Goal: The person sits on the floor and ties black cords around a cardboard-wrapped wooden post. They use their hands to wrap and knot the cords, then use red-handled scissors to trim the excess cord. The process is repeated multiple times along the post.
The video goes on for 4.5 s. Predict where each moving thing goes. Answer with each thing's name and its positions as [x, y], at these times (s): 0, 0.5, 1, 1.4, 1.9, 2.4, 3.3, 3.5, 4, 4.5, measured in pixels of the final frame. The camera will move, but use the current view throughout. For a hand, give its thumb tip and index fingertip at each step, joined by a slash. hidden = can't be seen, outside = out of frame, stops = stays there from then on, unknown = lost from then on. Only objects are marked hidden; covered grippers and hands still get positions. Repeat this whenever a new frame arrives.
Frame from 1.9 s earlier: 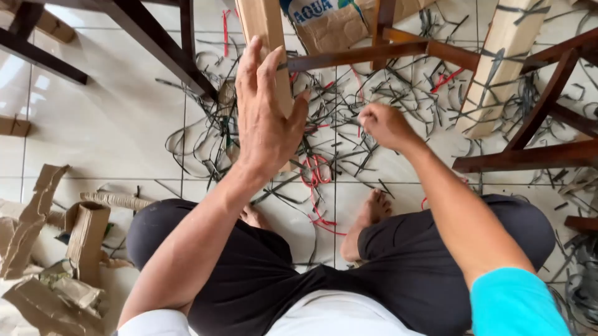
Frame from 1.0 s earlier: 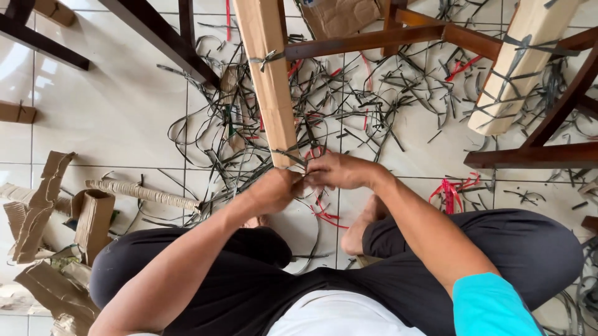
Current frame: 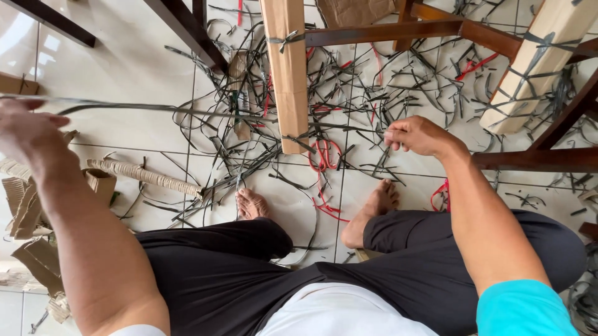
long black plastic cord: [140, 107] [157, 133] stops
black plastic cord: hidden hidden hidden [375, 114] [384, 141] [428, 115] [218, 17] outside outside outside
left hand: [13, 114]/[40, 96] [36, 106]/[36, 107] [78, 76]/[69, 62] [105, 34]/[87, 14] [355, 115]/[387, 75] [396, 129]/[404, 128] outside outside/[46, 7] outside/[49, 23] [184, 21]/[199, 25]
right hand: [386, 134]/[388, 148] [377, 180]/[379, 187] [371, 122]/[366, 113] [379, 106]/[370, 101] [412, 110]/[410, 106] [472, 95]/[484, 99] [440, 36]/[417, 63] outside/[444, 34] outside outside

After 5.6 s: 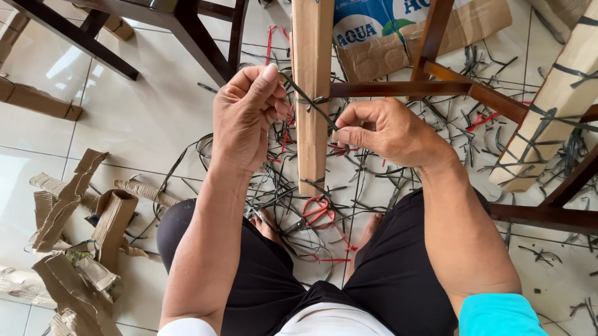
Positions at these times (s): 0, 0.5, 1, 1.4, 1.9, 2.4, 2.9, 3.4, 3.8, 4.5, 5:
black plastic cord: [308, 100] [352, 100] [350, 109] [368, 101] [330, 150] [326, 150] [314, 161] [307, 176] [306, 164] [313, 147] [319, 166]
left hand: [272, 68]/[276, 77] [340, 129]/[342, 118] [345, 141]/[343, 144] [349, 169]/[351, 173] [295, 156]/[299, 157] [299, 140]/[301, 145] [288, 151]/[296, 157] [303, 156]/[303, 160] [310, 160]/[310, 161] [330, 184]/[327, 174] [328, 166]/[325, 170]
right hand: [336, 133]/[335, 139] [351, 94]/[352, 95] [349, 105]/[342, 106] [365, 99]/[352, 96] [350, 155]/[349, 153] [324, 148]/[318, 149] [337, 164]/[335, 177] [303, 204]/[315, 212] [303, 169]/[297, 156] [326, 143]/[328, 149] [326, 194]/[320, 194]

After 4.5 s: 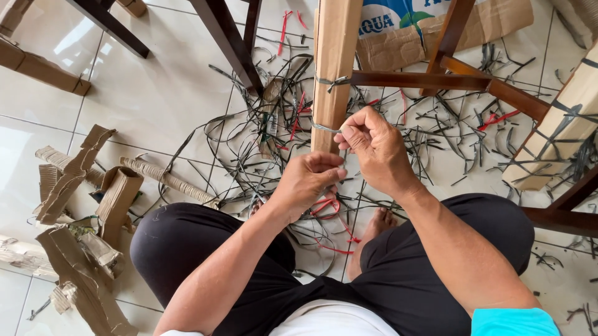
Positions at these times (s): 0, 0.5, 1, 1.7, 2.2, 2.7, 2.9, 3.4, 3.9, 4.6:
black plastic cord: [330, 131] [335, 150] [345, 156] [348, 159] [348, 159] [353, 154] [353, 161] [354, 161] [353, 151] [351, 153]
left hand: [344, 170]/[341, 161] [344, 151]/[340, 156] [345, 157]/[343, 154] [344, 161]/[348, 160] [342, 160]/[345, 161] [350, 161]/[350, 162] [352, 166]/[354, 168] [351, 165]/[354, 169] [350, 162]/[349, 159] [341, 160]/[349, 162]
right hand: [344, 126]/[345, 133] [341, 178]/[334, 179] [350, 165]/[349, 167] [358, 152]/[353, 155] [356, 156]/[354, 159] [364, 151]/[358, 151] [358, 149]/[353, 152] [360, 155]/[354, 152] [360, 155]/[357, 156] [360, 154]/[356, 158]

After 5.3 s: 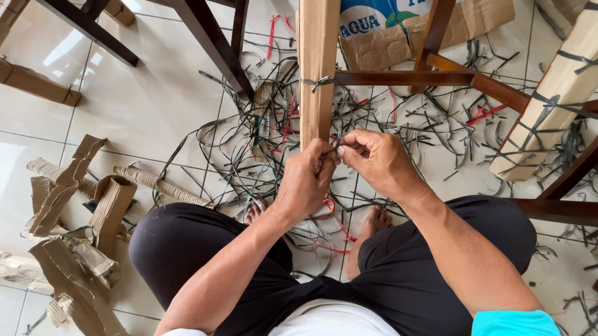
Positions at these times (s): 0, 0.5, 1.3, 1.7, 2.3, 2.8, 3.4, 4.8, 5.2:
left hand: [331, 158]/[336, 156] [330, 157]/[335, 155] [329, 150]/[330, 152] [328, 148]/[328, 152] [333, 148]/[336, 148] [332, 142]/[335, 142] stops
right hand: [343, 148]/[338, 151] [341, 148]/[338, 150] [341, 146]/[339, 147] [341, 144]/[337, 148] [346, 144]/[341, 149] [348, 146]/[341, 146] [348, 143]/[343, 142] [339, 152]/[343, 141] [342, 151]/[348, 134]

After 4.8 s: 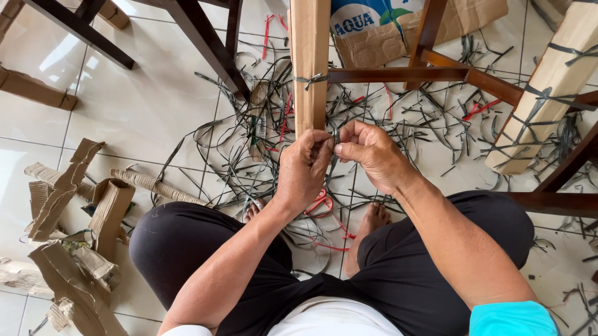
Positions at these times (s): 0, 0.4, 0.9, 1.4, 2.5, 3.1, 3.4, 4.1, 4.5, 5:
black plastic cord: [335, 143] [337, 145] [334, 145] [334, 143] [329, 138] [337, 138] [342, 135] [364, 126] [351, 171] [355, 152]
left hand: [327, 142]/[330, 142] [328, 142]/[331, 139] [326, 142]/[330, 143] [327, 148]/[328, 148] [321, 139]/[324, 142] [328, 143]/[328, 143] [334, 143]/[334, 145] [336, 185]/[334, 183] [319, 209]/[323, 207] [351, 162]/[350, 157]
right hand: [334, 149]/[338, 138] [337, 148]/[343, 131] [340, 143]/[345, 126] [340, 145]/[344, 125] [339, 139]/[347, 120] [343, 141]/[349, 112] [356, 130]/[355, 105] [385, 116]/[391, 79] [420, 100]/[433, 56] [377, 154]/[357, 132]

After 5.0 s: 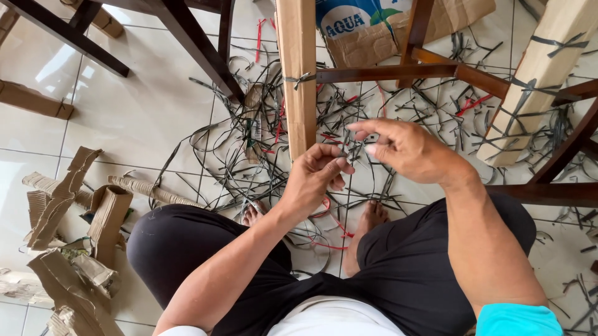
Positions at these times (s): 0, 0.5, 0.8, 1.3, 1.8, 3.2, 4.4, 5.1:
black plastic cord: [347, 149] [350, 153] [354, 162] [349, 163] [353, 170] [345, 163] [332, 140] [335, 148]
left hand: [343, 160]/[342, 155] [348, 162]/[353, 148] [357, 182]/[369, 165] [351, 178]/[365, 160] [356, 188]/[370, 164] [345, 185]/[361, 157] [334, 146]/[338, 148] [328, 144]/[337, 144]
right hand: [368, 150]/[348, 130] [350, 149]/[337, 140] [363, 132]/[352, 129] [374, 152]/[359, 114] [343, 156]/[350, 156] [349, 194]/[326, 129] [353, 150]/[344, 149] [345, 158]/[344, 157]

